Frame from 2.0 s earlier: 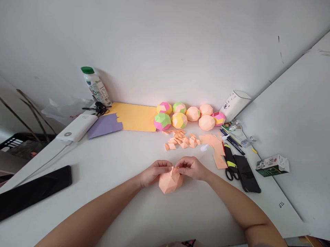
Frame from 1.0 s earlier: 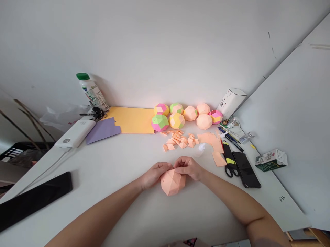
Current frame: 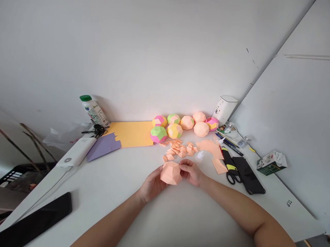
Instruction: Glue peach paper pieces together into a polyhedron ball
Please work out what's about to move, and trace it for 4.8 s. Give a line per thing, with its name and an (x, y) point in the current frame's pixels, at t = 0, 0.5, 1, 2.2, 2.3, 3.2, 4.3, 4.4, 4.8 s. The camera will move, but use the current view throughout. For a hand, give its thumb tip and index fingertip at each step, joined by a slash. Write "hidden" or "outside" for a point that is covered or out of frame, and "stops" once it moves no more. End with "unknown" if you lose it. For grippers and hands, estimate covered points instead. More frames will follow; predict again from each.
partly built peach paper ball: (171, 173) (171, 175) (172, 177) (172, 173) (172, 170) (162, 167) stops
folded peach paper piece: hidden hidden hidden hidden hidden hidden (180, 165) (178, 172) (174, 176)
left hand: (164, 166)/(173, 165) (168, 173)/(172, 164) (169, 174)/(172, 164) (165, 167)/(173, 164) (165, 167)/(173, 164) (167, 172)/(171, 165) (165, 169)/(166, 168) (165, 169)/(166, 167) (166, 170)/(169, 169)
right hand: (180, 166)/(181, 164) (178, 172)/(176, 171) (178, 175)/(180, 175) (180, 166)/(179, 172) (181, 164)/(179, 170) (171, 166)/(170, 170) (179, 166)/(177, 166) (179, 172)/(177, 172) (177, 178)/(173, 179)

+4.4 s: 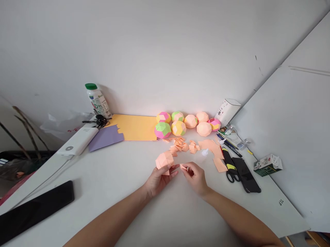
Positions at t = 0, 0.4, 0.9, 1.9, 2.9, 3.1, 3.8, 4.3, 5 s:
small white glue bottle: (205, 153) (205, 153) (205, 153) (190, 159) (188, 159) stops
folded peach paper piece: (183, 167) (179, 172) (179, 171) stops
right hand: (184, 167)/(182, 168) (181, 174)/(178, 174) (211, 152)/(216, 143) (185, 160)/(188, 154) (182, 162)/(185, 156) (181, 162)/(185, 156) stops

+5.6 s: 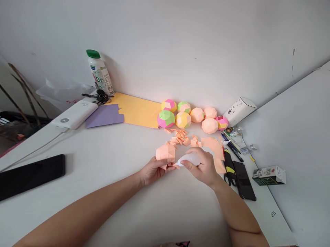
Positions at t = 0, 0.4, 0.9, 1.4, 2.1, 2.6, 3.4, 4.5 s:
small white glue bottle: (189, 160) (189, 160) (189, 160) (189, 161) (195, 157) (191, 165) (187, 156) (189, 161)
left hand: (172, 160)/(173, 159) (172, 160)/(172, 158) (172, 160)/(173, 159) (171, 160)/(173, 158) (170, 159)/(169, 160) (170, 160)/(167, 165) (169, 158)/(169, 158) (171, 159)/(170, 160)
right hand: (181, 161)/(186, 156) (181, 162)/(186, 157) (182, 162)/(186, 156) (182, 162)/(185, 156) (193, 155)/(195, 150) (183, 167)/(187, 158) (188, 153)/(188, 149) (193, 165)/(189, 158)

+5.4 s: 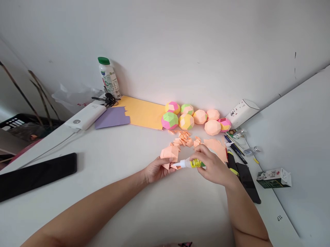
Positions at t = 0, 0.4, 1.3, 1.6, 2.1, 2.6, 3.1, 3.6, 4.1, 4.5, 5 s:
small white glue bottle: (191, 163) (192, 161) (203, 158) (208, 155) stops
folded peach paper piece: (177, 167) (178, 168) (179, 170) (178, 169) (178, 167) (183, 164) (182, 163) (179, 164) (179, 165) stops
left hand: (174, 159)/(176, 158) (174, 159)/(176, 160) (175, 162)/(175, 161) (176, 163)/(178, 161) (173, 158)/(172, 163) (173, 158)/(172, 164) (175, 159)/(176, 163) (178, 161)/(180, 166) (179, 163)/(181, 165) (179, 163)/(181, 167) (180, 163)/(181, 167)
right hand: (203, 165)/(191, 162) (204, 164)/(191, 161) (202, 161)/(206, 155) (181, 175)/(181, 169) (181, 167)/(182, 169) (187, 161)/(186, 166) (184, 162)/(185, 167) (182, 164)/(183, 168) (181, 165)/(180, 169) stops

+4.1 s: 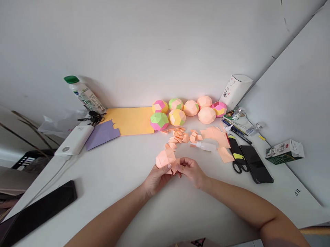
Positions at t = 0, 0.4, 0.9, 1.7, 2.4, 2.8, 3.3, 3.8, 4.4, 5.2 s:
partly built peach paper ball: (166, 159) (166, 159) (167, 161) (167, 160) (169, 161) (170, 161) (168, 162) (160, 158) (158, 156) (159, 155)
folded peach paper piece: hidden hidden hidden hidden hidden hidden hidden (172, 146) (172, 146) (172, 160)
left hand: (172, 164)/(177, 165) (174, 164)/(176, 168) (174, 164)/(176, 168) (174, 165)/(177, 168) (176, 169)/(178, 167) (176, 170)/(179, 167) (175, 167)/(179, 163) (165, 160)/(167, 159) (164, 157)/(166, 151) (165, 156)/(165, 156)
right hand: (176, 165)/(177, 169) (177, 164)/(178, 169) (176, 166)/(179, 170) (176, 165)/(177, 168) (177, 164)/(180, 166) (179, 164)/(180, 167) (178, 164)/(180, 168) (181, 162)/(180, 168) (176, 147)/(176, 145) (177, 157)/(178, 160)

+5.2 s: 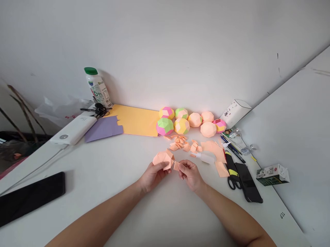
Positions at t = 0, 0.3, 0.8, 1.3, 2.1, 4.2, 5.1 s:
left hand: (169, 161)/(169, 161) (169, 162)/(170, 161) (171, 163)/(172, 160) (171, 163)/(173, 160) (172, 165)/(173, 162) (172, 165)/(173, 163) (177, 172)/(179, 164)

